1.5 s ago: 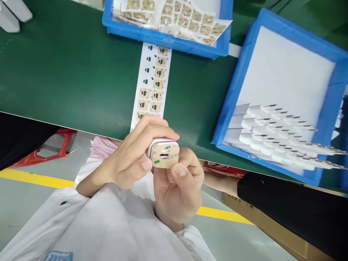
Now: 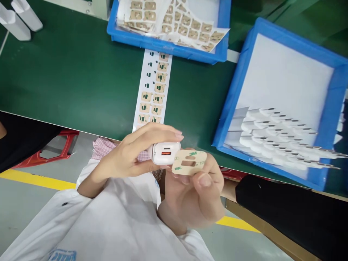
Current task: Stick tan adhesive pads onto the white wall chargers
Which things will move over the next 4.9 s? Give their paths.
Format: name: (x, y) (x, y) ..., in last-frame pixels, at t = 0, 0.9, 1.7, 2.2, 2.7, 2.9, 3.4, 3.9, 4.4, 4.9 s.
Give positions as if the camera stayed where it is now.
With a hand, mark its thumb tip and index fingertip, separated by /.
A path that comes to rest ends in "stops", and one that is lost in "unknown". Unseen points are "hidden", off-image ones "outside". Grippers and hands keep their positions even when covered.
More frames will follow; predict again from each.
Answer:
white wall charger: (164, 153) (155, 149) (156, 147) (157, 144) (158, 143) (159, 143) (155, 138) (155, 131) (158, 131) (161, 137)
tan adhesive pad: (189, 162) (164, 158) (163, 155) (164, 153) (163, 149) (163, 148) (157, 141) (156, 134) (159, 132) (161, 138)
left hand: (172, 177)/(186, 142) (161, 182)/(177, 145) (161, 173)/(176, 143) (163, 168)/(177, 140) (166, 166)/(176, 140) (166, 166)/(177, 139) (167, 147)/(170, 134) (145, 129)/(173, 116) (131, 136)/(167, 103) (136, 151)/(158, 112)
right hand: (195, 167)/(193, 183) (172, 163)/(172, 177) (171, 158)/(175, 175) (172, 155)/(175, 173) (170, 151)/(174, 168) (171, 150)/(173, 167) (160, 149)/(163, 161) (146, 141)/(163, 123) (153, 126)/(153, 127) (152, 126)/(157, 133)

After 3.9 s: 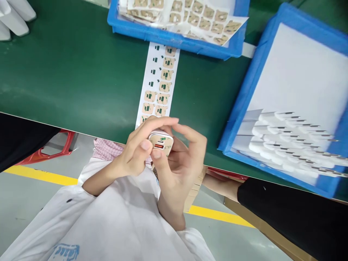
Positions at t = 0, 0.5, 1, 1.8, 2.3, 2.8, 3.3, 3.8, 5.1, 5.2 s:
white wall charger: (160, 141) (162, 138) (165, 143) (150, 145) (197, 158) outside hidden hidden hidden hidden
tan adhesive pad: (161, 144) (164, 140) (166, 145) (151, 147) hidden hidden hidden hidden hidden hidden
left hand: (149, 140)/(181, 124) (133, 146)/(173, 107) (139, 160)/(162, 115) (157, 137)/(148, 119) (186, 162)/(208, 149) (140, 113)/(141, 105) (138, 116)/(142, 98) (148, 114)/(152, 94) (105, 86)/(100, 68) (69, 70)/(50, 48)
right hand: (150, 149)/(169, 130) (158, 133)/(156, 131) (157, 134)/(161, 139) (166, 155)/(153, 135) (230, 167)/(175, 140) outside outside (162, 110)/(159, 96) (156, 136)/(155, 138) (150, 140)/(151, 140)

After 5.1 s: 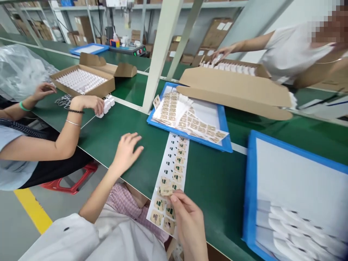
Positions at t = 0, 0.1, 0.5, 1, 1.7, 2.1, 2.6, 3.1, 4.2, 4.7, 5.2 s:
white wall charger: hidden hidden (98, 110) (132, 141) (178, 209) (177, 209) (179, 209) (178, 207) (180, 204) (180, 204) (186, 209)
tan adhesive pad: (166, 189) (164, 189) (166, 188) (182, 194) (199, 222) (188, 223) (184, 218) (182, 215) (182, 206) (182, 207) (189, 213)
left hand: (141, 147)/(141, 137) (124, 134)/(120, 124) (103, 108)/(97, 103) (134, 147)/(131, 135) (182, 223)/(192, 198) (182, 227)/(193, 206) (186, 239)/(195, 209) (186, 230)/(194, 208) (186, 219)/(193, 202) (169, 200)/(189, 196) (176, 224)/(193, 201)
right hand: (172, 192)/(171, 197) (167, 194)/(167, 197) (171, 191)/(171, 195) (189, 197)/(183, 207) (208, 225)/(202, 241) (196, 225)/(195, 247) (191, 222)/(190, 244) (189, 220)/(188, 239) (183, 212)/(184, 223) (174, 204)/(186, 204) (181, 202)/(189, 212)

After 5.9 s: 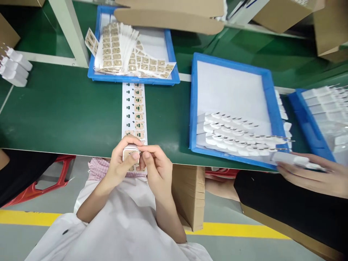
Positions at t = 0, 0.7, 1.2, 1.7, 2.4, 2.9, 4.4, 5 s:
white wall charger: (131, 157) (160, 160) (326, 152) hidden hidden hidden hidden hidden
white wall charger: hidden hidden hidden hidden hidden hidden (16, 94) (115, 159)
tan adhesive pad: hidden hidden hidden hidden hidden hidden (129, 143) (144, 147)
left hand: (137, 151)/(142, 146) (153, 163)/(166, 160) (98, 133)/(104, 126) unknown
right hand: (143, 152)/(136, 151) (179, 154)/(158, 145) (319, 151)/(338, 150) (303, 142)/(305, 143) (133, 133)/(128, 127) (133, 132)/(130, 133) (131, 144)/(135, 150) (148, 150)/(150, 164)

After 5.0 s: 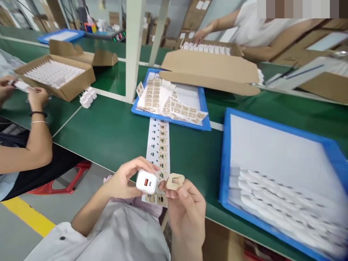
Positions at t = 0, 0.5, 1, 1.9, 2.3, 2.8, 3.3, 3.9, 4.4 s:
white wall charger: (146, 182) (162, 188) (161, 192) (162, 191) (162, 191) (163, 192) (164, 192) (162, 189) (166, 191)
tan adhesive pad: (175, 181) (192, 201) (179, 199) (166, 199) (166, 198) (166, 197) (166, 195) (163, 192) (167, 193)
left hand: (149, 189)/(148, 169) (173, 201)/(167, 179) (169, 223)/(168, 187) (164, 203)/(173, 194) (166, 201)/(173, 192) (169, 205)/(173, 192) (171, 202)/(172, 190) (157, 188)/(164, 180) (160, 192)/(165, 182)
right hand: (180, 185)/(178, 200) (196, 207)/(189, 221) (183, 205)/(179, 219) (173, 208)/(171, 219) (172, 206)/(170, 218) (171, 204)/(171, 216) (169, 201)/(171, 214) (168, 191)/(165, 185) (176, 183)/(169, 193)

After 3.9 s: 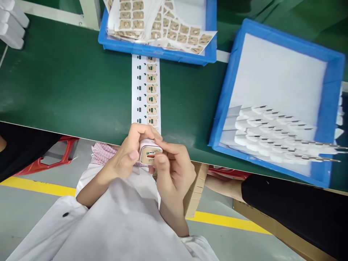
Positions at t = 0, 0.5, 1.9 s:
left hand: (141, 155)/(151, 140) (146, 158)/(154, 141) (149, 144)/(161, 146)
right hand: (157, 152)/(154, 145) (168, 140)/(159, 152) (172, 146)/(150, 159)

